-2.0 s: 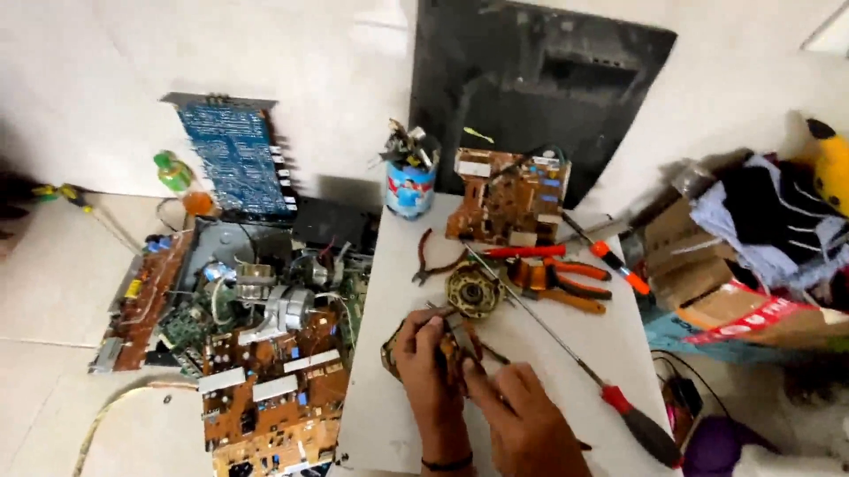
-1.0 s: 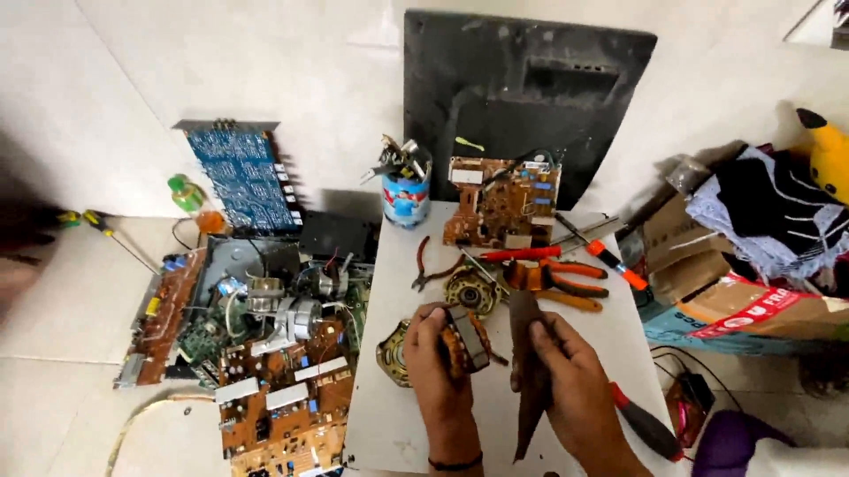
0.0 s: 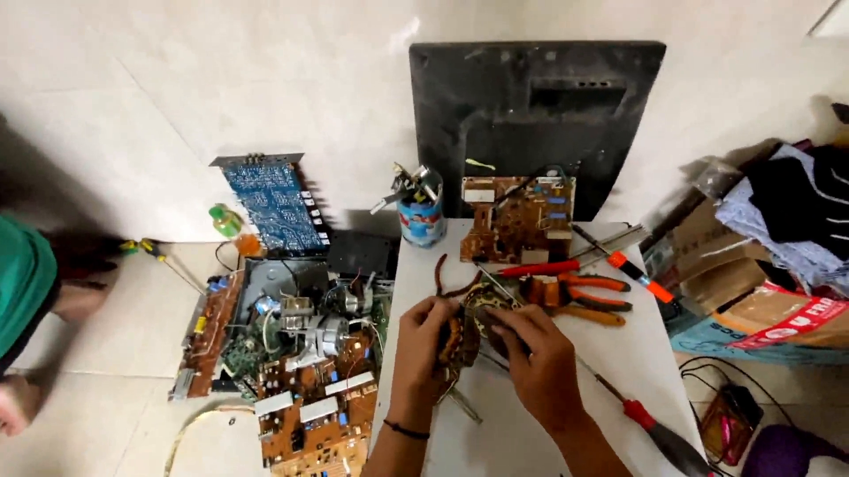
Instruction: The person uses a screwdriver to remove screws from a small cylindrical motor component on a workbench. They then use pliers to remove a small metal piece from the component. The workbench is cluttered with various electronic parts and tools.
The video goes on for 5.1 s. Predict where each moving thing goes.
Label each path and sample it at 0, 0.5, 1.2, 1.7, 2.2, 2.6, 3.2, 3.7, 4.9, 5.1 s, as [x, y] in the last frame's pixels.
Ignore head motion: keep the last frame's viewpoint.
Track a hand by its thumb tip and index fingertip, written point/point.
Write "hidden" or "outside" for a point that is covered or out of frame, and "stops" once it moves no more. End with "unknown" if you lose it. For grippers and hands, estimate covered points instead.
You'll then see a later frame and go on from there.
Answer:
rusty flat metal file: [508, 346] [484, 352] [537, 383] [507, 376] [502, 381] [497, 372] [494, 356] [489, 357] [488, 379] [485, 357]
left hand: [458, 302]/[453, 322] [452, 303]/[457, 316] [459, 303]/[458, 318] [470, 305]/[472, 316] [458, 304]/[463, 310] [451, 307]/[458, 317] [454, 307]/[457, 322] [451, 306]/[449, 327] [446, 304]/[447, 323] [457, 310]/[457, 328]
right hand: [500, 328]/[491, 302] [489, 347]/[475, 327] [523, 337]/[515, 315] [503, 339]/[495, 315] [484, 358]/[482, 318] [477, 354]/[475, 312] [476, 335]/[475, 295] [470, 339]/[471, 302] [473, 377]/[474, 330] [473, 350]/[475, 305]

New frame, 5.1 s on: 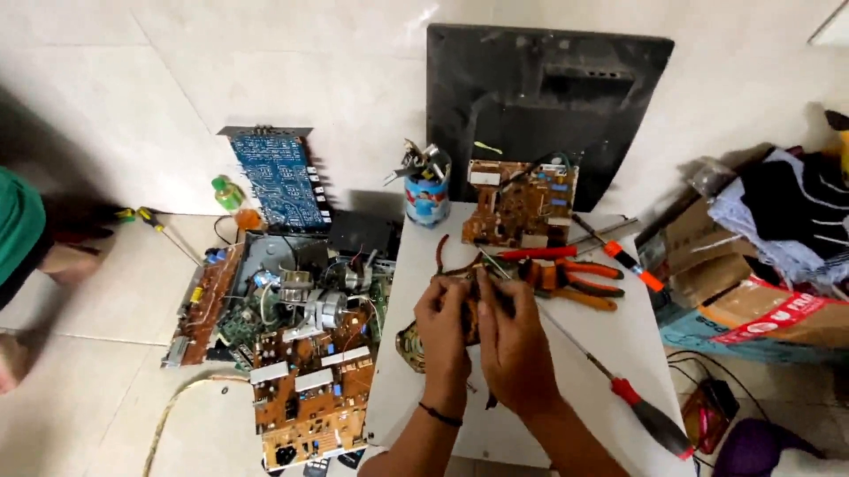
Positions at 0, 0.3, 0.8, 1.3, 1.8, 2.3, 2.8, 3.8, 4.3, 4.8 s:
rusty flat metal file: [490, 325] [491, 343] [491, 327] [491, 317] [486, 324] [486, 345] [492, 350] [480, 316] [487, 333] [485, 346]
right hand: [478, 317]/[482, 275] [478, 342]/[478, 297] [484, 321]/[485, 277] [485, 302]/[484, 264] [477, 315]/[477, 273] [475, 341]/[474, 296] [480, 350]/[481, 305] [474, 311]/[473, 266] [478, 334]/[474, 290] [476, 358]/[476, 306]

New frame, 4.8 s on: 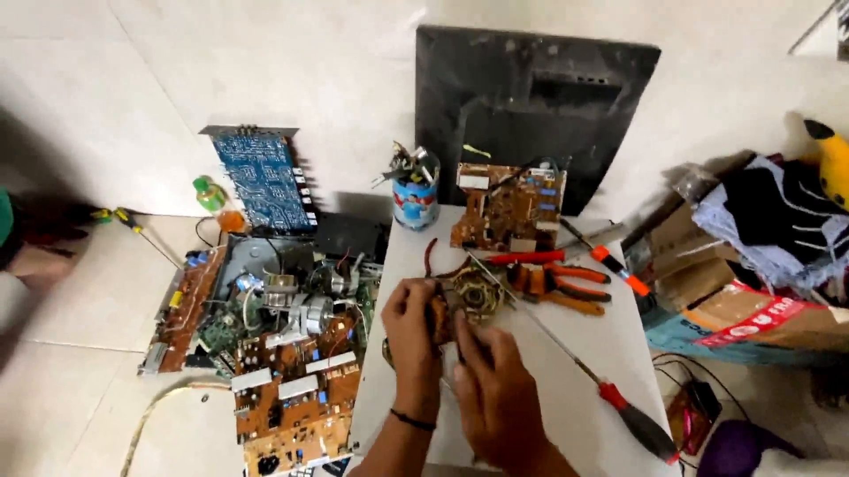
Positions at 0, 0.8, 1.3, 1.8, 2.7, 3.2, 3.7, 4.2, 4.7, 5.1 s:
motor stator with copper coils: [442, 315] [456, 321] [453, 318] [444, 313] [442, 313] [455, 322] [438, 310] [459, 323] [435, 311] [441, 314]
rusty flat metal file: [470, 354] [477, 340] [472, 328] [471, 360] [470, 354] [473, 332] [469, 357] [479, 336] [468, 354] [472, 346]
left hand: [432, 283]/[429, 305] [452, 293]/[455, 310] [447, 291]/[449, 306] [431, 284]/[430, 302] [435, 286]/[436, 292] [450, 293]/[449, 312] [426, 282]/[423, 303] [455, 294]/[454, 313] [422, 280]/[421, 302] [431, 283]/[437, 293]
right hand: [460, 365]/[460, 313] [469, 340]/[471, 287] [465, 322]/[466, 272] [461, 371]/[461, 316] [461, 362]/[463, 309] [469, 326]/[469, 278] [455, 365]/[457, 315] [473, 333]/[476, 286] [458, 358]/[454, 312] [462, 349]/[458, 303]

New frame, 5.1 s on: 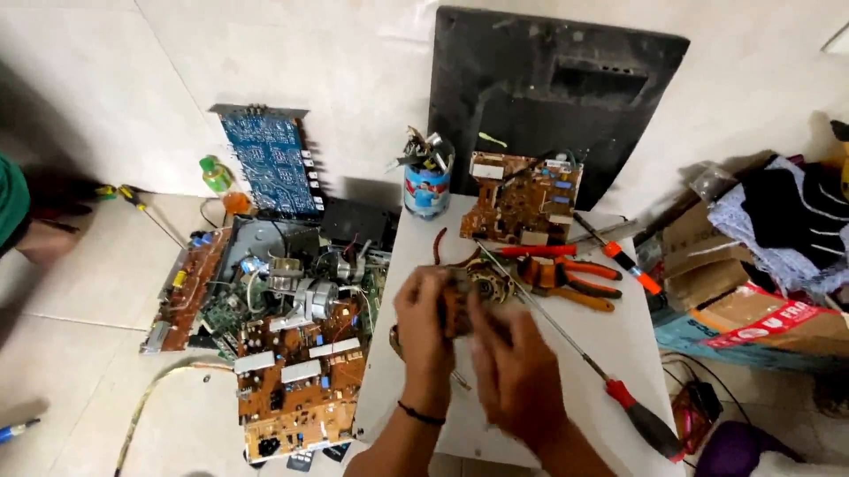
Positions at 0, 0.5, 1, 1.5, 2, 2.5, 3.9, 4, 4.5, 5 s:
motor stator with copper coils: [455, 303] [478, 315] [483, 325] [472, 320] [475, 322] [483, 325] [506, 305] [510, 302] [484, 292] [473, 301]
rusty flat metal file: [487, 338] [505, 338] [544, 345] [525, 373] [522, 382] [521, 387] [530, 371] [530, 369] [517, 359] [529, 346]
left hand: [446, 271]/[452, 282] [477, 284]/[482, 294] [468, 293]/[482, 290] [460, 292]/[475, 272] [464, 294]/[477, 277] [475, 299]/[482, 280] [504, 301]/[509, 261] [500, 293]/[501, 252] [459, 265]/[494, 270] [457, 265]/[466, 280]
right hand: [477, 340]/[474, 293] [497, 335]/[499, 287] [556, 297]/[554, 273] [501, 325]/[497, 305] [488, 340]/[487, 319] [488, 341]/[484, 332] [524, 311]/[506, 307] [528, 310]/[508, 297] [503, 317]/[494, 296] [536, 311]/[538, 275]

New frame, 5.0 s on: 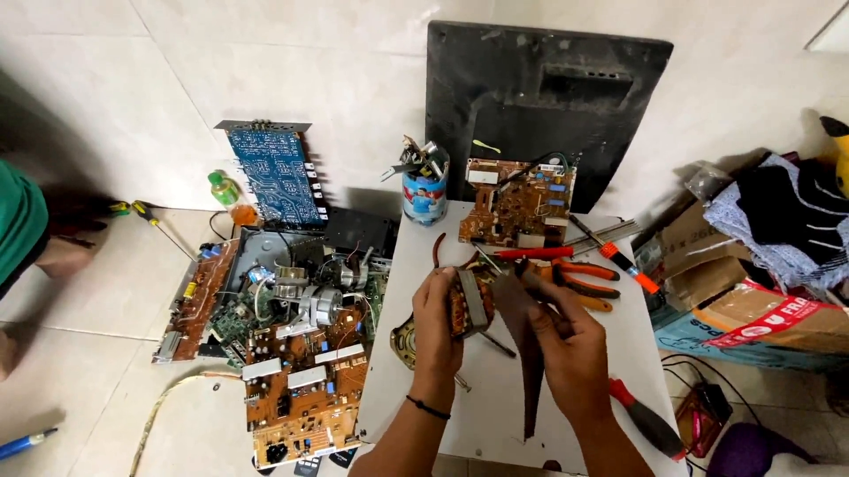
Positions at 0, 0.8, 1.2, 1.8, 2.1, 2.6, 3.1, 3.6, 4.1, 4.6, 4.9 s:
motor stator with copper coils: [470, 302] [468, 304] [453, 300] [451, 300] [449, 300] [460, 305] [457, 306] [447, 306] stops
rusty flat metal file: [524, 344] [526, 331] [488, 340] [481, 346] [476, 348] [485, 325] [482, 321] [473, 328] [471, 344] [469, 356] [472, 357]
left hand: [452, 267]/[463, 282] [450, 267]/[470, 272] [436, 265]/[461, 272] [435, 264]/[459, 272] [434, 262]/[457, 271] [449, 271]/[452, 302] [448, 274]/[433, 306] [438, 274]/[435, 306] [433, 268]/[459, 279] [428, 272]/[455, 274] [423, 268]/[451, 277]
right hand: [530, 310]/[531, 275] [503, 320]/[511, 293] [474, 359]/[468, 296] [458, 366]/[461, 300] [462, 359]/[462, 307] [470, 324]/[475, 277] [465, 327]/[472, 279] [458, 334]/[462, 289] [454, 355]/[460, 301] [451, 366]/[455, 317] [451, 369]/[455, 319]

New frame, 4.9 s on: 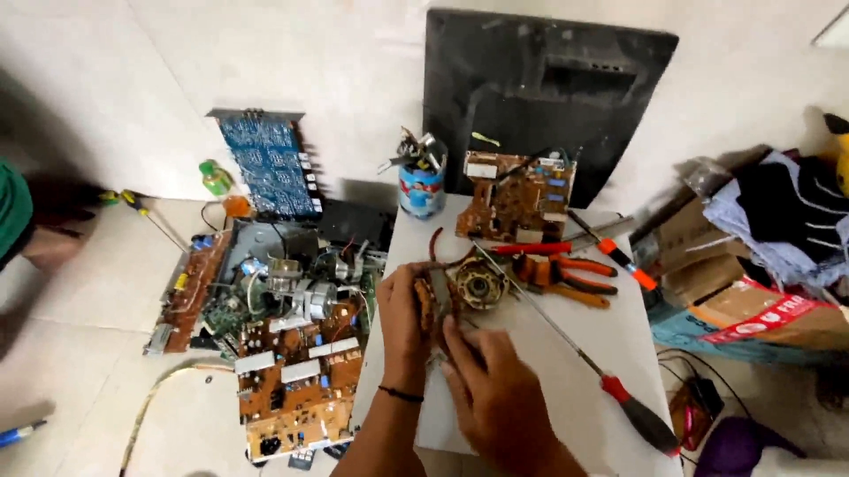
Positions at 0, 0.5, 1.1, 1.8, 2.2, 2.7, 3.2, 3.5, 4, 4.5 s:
rusty flat metal file: [464, 355] [466, 347] [461, 346] [469, 310] [468, 347] [462, 349] [469, 322] [472, 329] [474, 317] [474, 322]
left hand: [414, 263]/[444, 273] [420, 271]/[450, 270] [419, 267]/[440, 280] [434, 270]/[427, 305] [416, 267]/[442, 272] [418, 265]/[441, 273] [432, 274]/[433, 302] [431, 269]/[462, 277] [436, 274]/[428, 303] [437, 273]/[442, 299]
right hand: [444, 367]/[447, 317] [444, 357]/[450, 303] [442, 352]/[446, 301] [452, 316]/[458, 268] [447, 359]/[450, 308] [443, 369]/[448, 312] [449, 335]/[455, 284] [454, 347]/[459, 291] [454, 329]/[463, 278] [453, 331]/[460, 281]

